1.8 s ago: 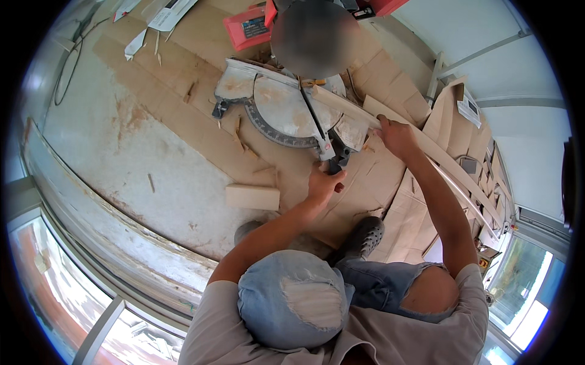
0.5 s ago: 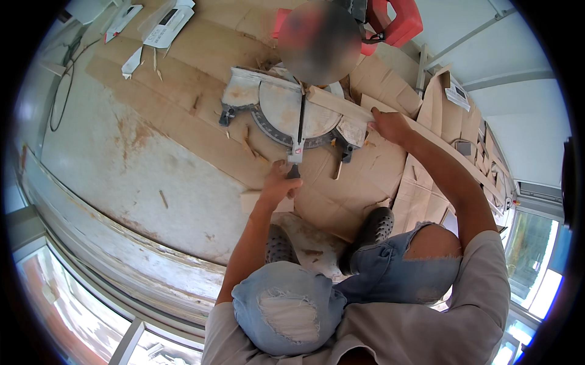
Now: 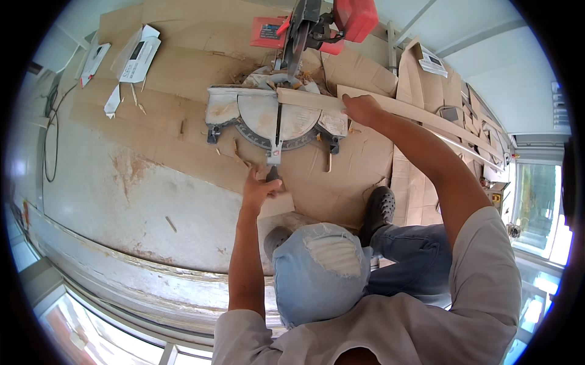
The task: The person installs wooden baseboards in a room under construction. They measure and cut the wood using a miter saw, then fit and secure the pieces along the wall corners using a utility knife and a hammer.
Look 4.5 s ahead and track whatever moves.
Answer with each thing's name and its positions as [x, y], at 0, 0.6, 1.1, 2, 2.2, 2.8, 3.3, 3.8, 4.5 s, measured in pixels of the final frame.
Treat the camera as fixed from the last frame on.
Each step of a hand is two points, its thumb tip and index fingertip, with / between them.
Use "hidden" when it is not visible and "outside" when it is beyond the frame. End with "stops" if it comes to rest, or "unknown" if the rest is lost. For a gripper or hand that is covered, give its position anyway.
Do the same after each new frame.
red and silver miter saw: [282, 91] [283, 89] [339, 76] [338, 80] [331, 85] [323, 95] [315, 103] [300, 92] [280, 82]
long wooden baseboard: [425, 130] [418, 126] [413, 125] [403, 121] [402, 120] [400, 122] [400, 121] [411, 124] [407, 123]
left hand: [280, 183]/[264, 169] [280, 183]/[268, 172] outside [371, 8]/[366, 6] [366, 12]/[364, 10] [372, 27]/[369, 22] [373, 47]/[360, 35] [338, 116]/[334, 91] outside

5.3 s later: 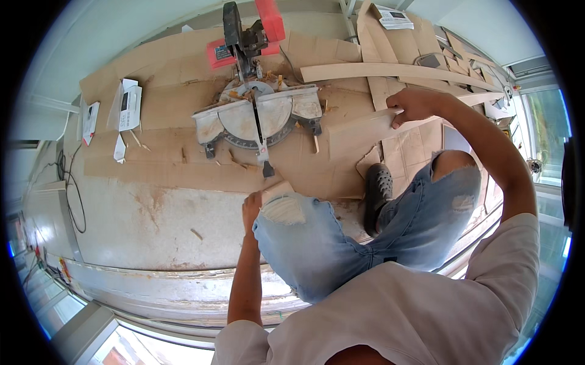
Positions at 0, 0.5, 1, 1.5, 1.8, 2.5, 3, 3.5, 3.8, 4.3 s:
long wooden baseboard: [443, 104] [451, 98] [480, 93] hidden hidden hidden hidden [71, 273] [40, 262] hidden
short wooden baseboard piece: [274, 192] [270, 195] [253, 256] outside hidden hidden hidden hidden [96, 341] [129, 347]
left hand: [266, 202]/[261, 194] [269, 212]/[256, 193] [269, 253]/[255, 235] outside unknown
right hand: [398, 129]/[397, 112] [373, 123]/[374, 110] [410, 115]/[409, 109] unknown

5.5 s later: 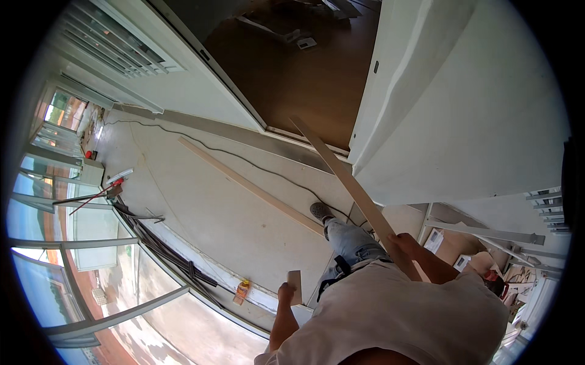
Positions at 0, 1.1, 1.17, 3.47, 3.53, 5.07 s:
long wooden baseboard: [388, 237] [340, 109] [341, 99] hidden hidden outside
short wooden baseboard piece: [294, 287] [270, 87] [272, 84] outside outside hidden
left hand: [297, 286]/[290, 286] [270, 87]/[269, 88] [271, 84]/[270, 87] outside outside outside
right hand: [389, 236]/[393, 245] [340, 116]/[334, 125] [342, 103]/[336, 111] outside outside outside

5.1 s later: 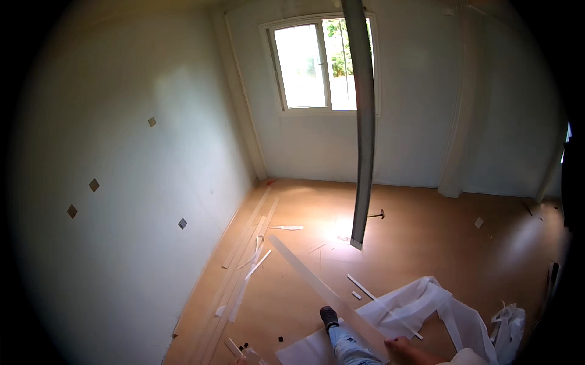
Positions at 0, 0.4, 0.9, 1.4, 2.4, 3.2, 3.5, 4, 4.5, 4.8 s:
long wooden baseboard: [375, 339] [333, 280] [313, 238] [300, 208] [334, 181] [347, 181] [351, 188] stops
short wooden baseboard piece: hidden hidden hidden [240, 174] hidden [296, 178] [300, 186] stops
left hand: [256, 350]/[252, 351] [257, 309]/[253, 313] [237, 254]/[234, 258] [240, 168]/[240, 172] [269, 142]/[268, 143] [299, 173]/[297, 174] [304, 180]/[302, 182] stops
right hand: [385, 340]/[386, 345] [341, 281]/[347, 289] [310, 229]/[315, 237] [298, 200]/[305, 208] [328, 176]/[332, 175] [339, 180]/[344, 181] [342, 187]/[346, 188] stops

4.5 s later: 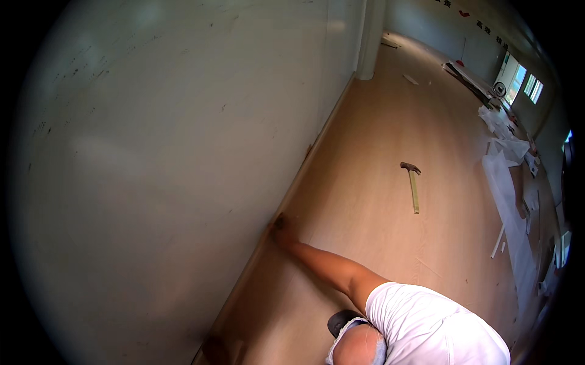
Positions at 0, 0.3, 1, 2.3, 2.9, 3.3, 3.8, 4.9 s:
long wooden baseboard: [282, 210] [280, 210] [253, 260] [237, 254] stops
short wooden baseboard piece: [234, 351] [234, 348] [245, 357] outside outside stops
left hand: [218, 335]/[217, 335] [215, 334]/[213, 331] [243, 352]/[248, 360] outside outside outside outside outside
right hand: [270, 224]/[279, 217] [271, 223]/[277, 214] [257, 255]/[262, 250] [277, 313]/[272, 308] outside/[257, 362] outside outside/[269, 364] [226, 308]/[220, 300]

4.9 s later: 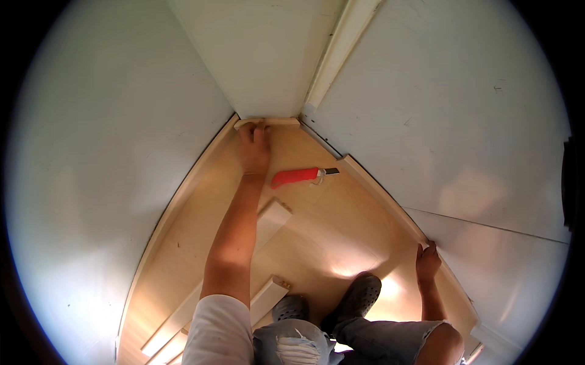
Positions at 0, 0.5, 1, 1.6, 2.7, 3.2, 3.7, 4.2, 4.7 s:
long wooden baseboard: [425, 239] [418, 243] [405, 226] [402, 223] [403, 219] [404, 214] [405, 213] [403, 210] [409, 207]
left hand: [267, 130]/[263, 121] [263, 133]/[263, 119] [262, 133]/[262, 120] [263, 135]/[263, 120] [269, 133]/[265, 119] [273, 135]/[270, 121] [271, 133]/[267, 120] [251, 161]/[246, 152] [186, 183]/[196, 185]
right hand: [421, 245]/[429, 244] [419, 247]/[426, 249] [405, 228]/[413, 234] [400, 225]/[410, 229] [403, 220]/[406, 223] [403, 219]/[407, 222] [402, 219]/[406, 223] [400, 220]/[404, 220] [403, 219]/[406, 217]

